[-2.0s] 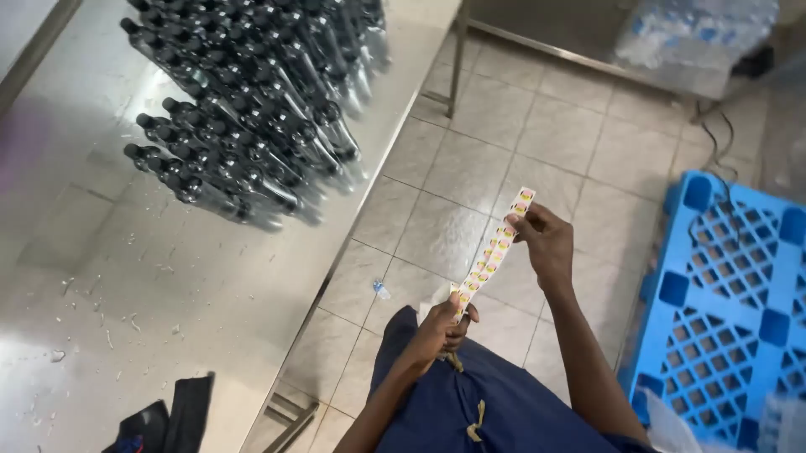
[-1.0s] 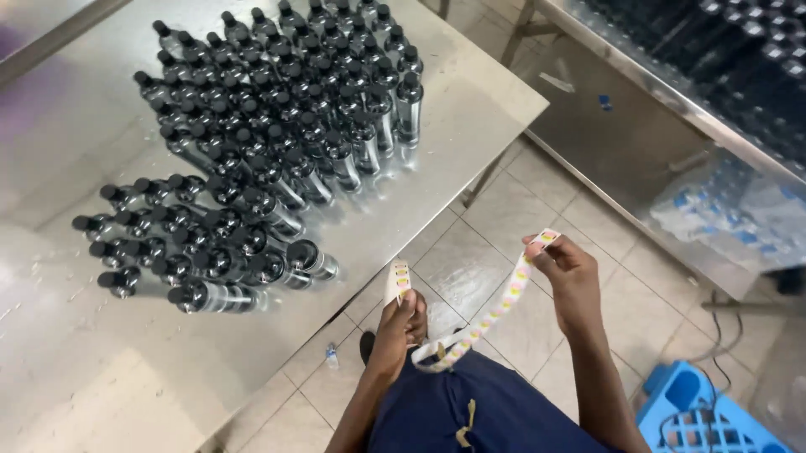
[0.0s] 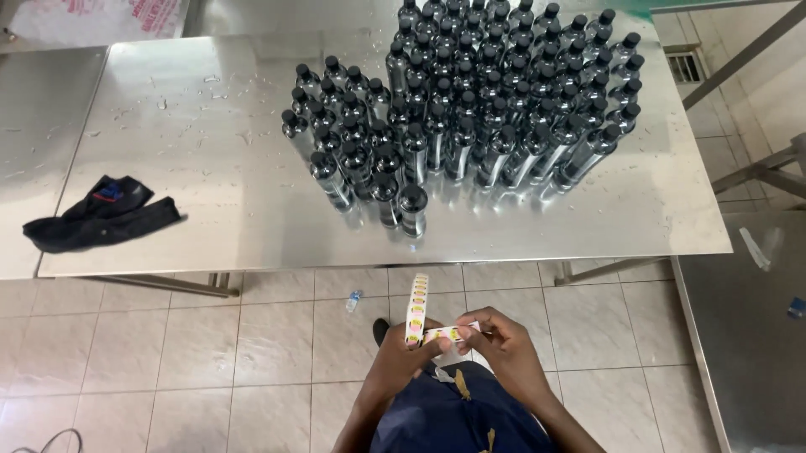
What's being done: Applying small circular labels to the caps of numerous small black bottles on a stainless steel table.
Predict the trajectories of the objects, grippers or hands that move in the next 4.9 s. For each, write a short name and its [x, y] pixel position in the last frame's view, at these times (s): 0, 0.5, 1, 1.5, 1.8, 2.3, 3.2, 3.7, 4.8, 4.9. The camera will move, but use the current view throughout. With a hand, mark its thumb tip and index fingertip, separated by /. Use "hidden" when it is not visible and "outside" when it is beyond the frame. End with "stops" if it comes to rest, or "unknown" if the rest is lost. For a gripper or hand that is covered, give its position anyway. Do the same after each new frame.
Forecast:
bunch of white label strips: [417, 308] [360, 277] [348, 246] [372, 233] [364, 222] [372, 211] [366, 225] [361, 217] [373, 223] [378, 225]
single strip of round labels: [448, 336] [371, 310] [357, 279] [396, 257] [409, 221] [408, 214] [403, 226] [403, 222] [413, 238] [416, 238]
left hand: [452, 339]/[451, 341] [370, 301]/[372, 303] [365, 265]/[361, 277] [396, 249]/[402, 251] [392, 224]/[394, 228] [407, 219]/[405, 226] [403, 222]/[402, 229] [399, 228]/[396, 224] [410, 227]/[409, 238] [414, 226]/[414, 236]
right hand: [461, 330]/[456, 326] [374, 300]/[365, 286] [360, 271]/[350, 258] [399, 260]/[392, 256] [464, 212]/[463, 208] [417, 219]/[432, 173] [414, 223]/[421, 177] [412, 224]/[434, 163] [416, 230]/[432, 169] [420, 229]/[433, 169]

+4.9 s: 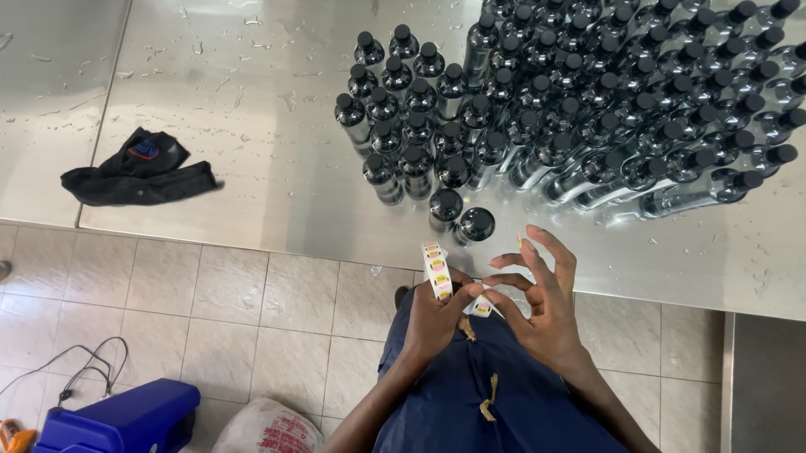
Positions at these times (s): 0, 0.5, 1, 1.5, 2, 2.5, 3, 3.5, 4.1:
bunch of white label strips: [436, 269] [455, 270] [437, 263] [394, 231] [387, 225] [391, 228] [380, 229] [376, 228] [367, 228]
single strip of round labels: [482, 303] [508, 289] [486, 273] [435, 254] [429, 251] [432, 253] [422, 248] [418, 247] [410, 248]
round yellow and pink label: hidden hidden hidden [496, 206] [491, 203] [488, 205] [446, 202] stops
round yellow and pink label: [520, 242] hidden hidden hidden hidden [503, 172] [476, 172] [448, 172] hidden
left hand: [479, 283]/[475, 287] [510, 288]/[501, 264] [488, 274]/[482, 263] [437, 247]/[430, 246] [427, 245]/[422, 245] [430, 248]/[425, 249] [420, 241]/[417, 243] [416, 239]/[413, 242] [406, 242]/[404, 243]
right hand: [488, 292]/[523, 240] [516, 287]/[547, 228] [497, 275]/[519, 219] [486, 217]/[522, 171] [480, 216]/[504, 175] [475, 211]/[507, 173] [445, 194]/[458, 166] [446, 197]/[449, 170] [441, 184]/[463, 147]

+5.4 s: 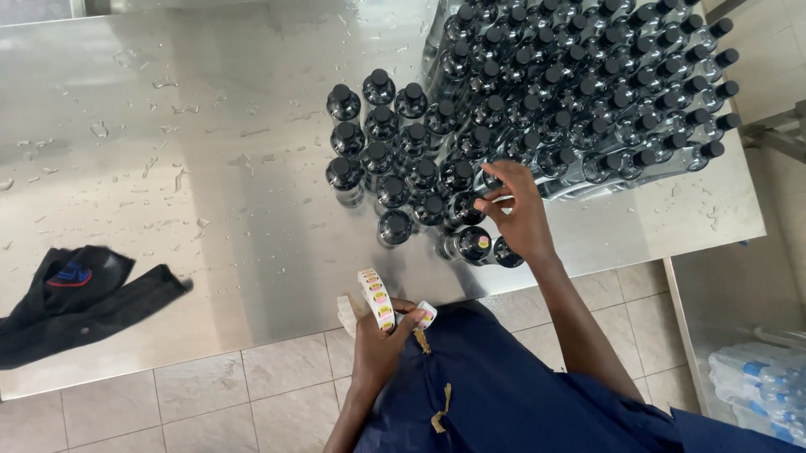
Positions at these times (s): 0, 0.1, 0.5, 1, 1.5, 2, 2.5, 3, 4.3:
bunch of white label strips: [375, 298] [378, 296] [385, 284] [392, 272] [395, 271] [368, 284] [346, 312] [339, 316] [338, 310]
single strip of round labels: [426, 313] [427, 311] [432, 296] [440, 281] [443, 278] [427, 283] [405, 308] [394, 327] [397, 312]
round yellow and pink label: [485, 166] [484, 159] [513, 165] [510, 168] [498, 171] [513, 170] stops
left hand: [417, 311]/[416, 310] [419, 309]/[419, 308] [427, 293]/[423, 295] [435, 275]/[427, 281] [438, 273]/[433, 280] [420, 281]/[420, 291] [401, 313]/[391, 290] [397, 314]/[388, 310] [413, 308]/[382, 283]
right hand: [477, 200]/[483, 167] [477, 201]/[485, 160] [519, 171]/[519, 167] [515, 165]/[513, 169] [497, 169]/[499, 170] [435, 293]/[424, 271] [409, 312]/[398, 302] [400, 315]/[397, 309] [417, 299]/[412, 243]

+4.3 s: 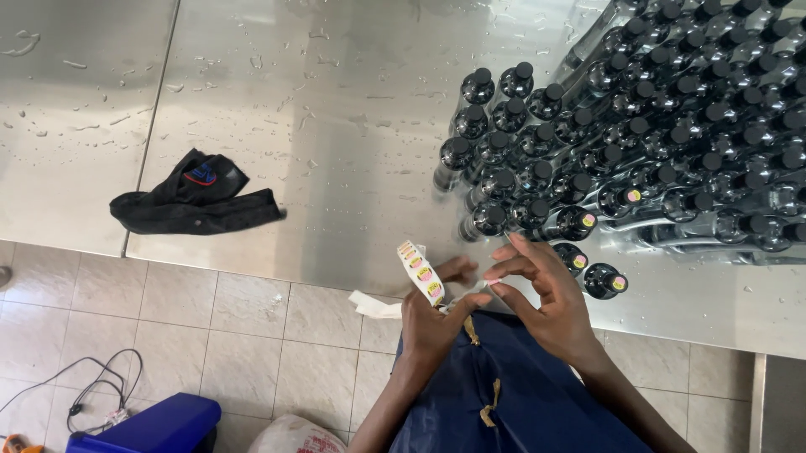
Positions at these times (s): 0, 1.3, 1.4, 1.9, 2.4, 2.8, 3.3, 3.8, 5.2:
bunch of white label strips: [421, 272] [432, 274] [434, 272] [445, 273] [446, 276] [442, 272] [442, 269] [430, 271] [417, 269]
single strip of round labels: [476, 292] [487, 287] [484, 291] [493, 293] [494, 299] [487, 294] [482, 293] [473, 297] [457, 297]
round yellow and pink label: hidden [492, 262] [494, 261] [503, 263] [507, 270] [551, 203] [491, 259] [508, 207] [543, 207]
round yellow and pink label: hidden [519, 217] [521, 216] [538, 200] [554, 186] [565, 177] [545, 175] [525, 173] [560, 170]
left hand: [494, 293]/[468, 261] [495, 289]/[480, 270] [491, 286]/[480, 272] [490, 287]/[490, 279] [501, 293]/[488, 290] [491, 289]/[479, 288] [485, 284]/[480, 279] [480, 284]/[468, 284] [462, 284]/[451, 286]
right hand: [498, 288]/[514, 231] [495, 284]/[507, 239] [496, 284]/[508, 241] [502, 287]/[513, 242] [507, 286]/[519, 240] [548, 215]/[574, 178] [496, 283]/[491, 238] [505, 215]/[516, 183] [549, 197]/[564, 169]

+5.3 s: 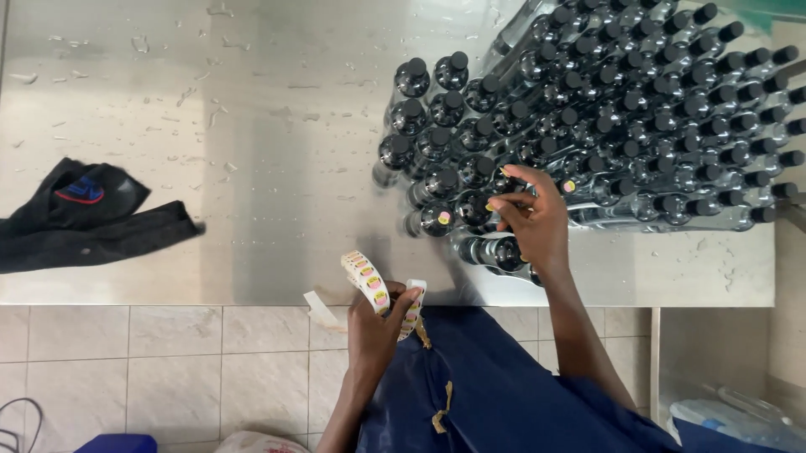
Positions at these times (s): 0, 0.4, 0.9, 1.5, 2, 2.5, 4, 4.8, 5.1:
bunch of white label strips: [368, 279] [372, 277] [376, 280] [379, 279] [391, 280] [396, 275] [394, 272] [375, 296] [366, 295]
single strip of round labels: [412, 307] [415, 304] [418, 305] [422, 304] [432, 304] [438, 296] [442, 295] [425, 311] [421, 313]
round yellow and pink label: [505, 171] [515, 164] [528, 156] [542, 146] [553, 135] [565, 124] [554, 142] [555, 155] [555, 155]
left hand: [415, 291]/[407, 298] [419, 288]/[410, 297] [421, 292]/[411, 298] [425, 290]/[417, 295] [436, 288]/[428, 294] [442, 281]/[433, 290] [439, 278]/[434, 283] [427, 299]/[423, 290] [418, 297]/[411, 290]
right hand: [496, 198]/[506, 170] [490, 202]/[497, 178] [481, 197]/[501, 160] [526, 172]/[539, 145] [525, 169]/[539, 135] [554, 147]/[557, 128] [567, 134]/[552, 136] [435, 298]/[429, 290] [433, 300]/[431, 301]

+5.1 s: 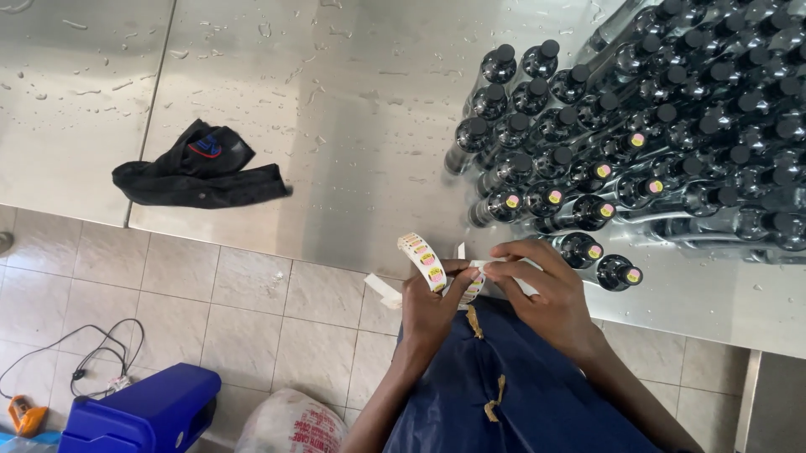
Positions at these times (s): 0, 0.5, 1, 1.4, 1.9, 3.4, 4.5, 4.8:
bunch of white label strips: [424, 259] [434, 260] [437, 257] [440, 257] [442, 258] [442, 260] [348, 240] [348, 223]
single strip of round labels: [475, 282] [480, 269] [488, 275] [489, 279] [493, 273] [491, 274] [422, 269] [410, 247]
left hand: [474, 268]/[468, 262] [485, 270]/[482, 250] [489, 267]/[480, 263] [494, 273]/[481, 259] [493, 274]/[490, 263] [493, 273]/[489, 263] [420, 256]/[405, 265] [409, 234]/[394, 244]
right hand: [489, 269]/[487, 269] [494, 266]/[499, 242] [500, 268]/[502, 251] [505, 274]/[521, 225] [504, 270]/[523, 222] [500, 273]/[523, 221] [567, 143]/[583, 103] [567, 143]/[567, 118]

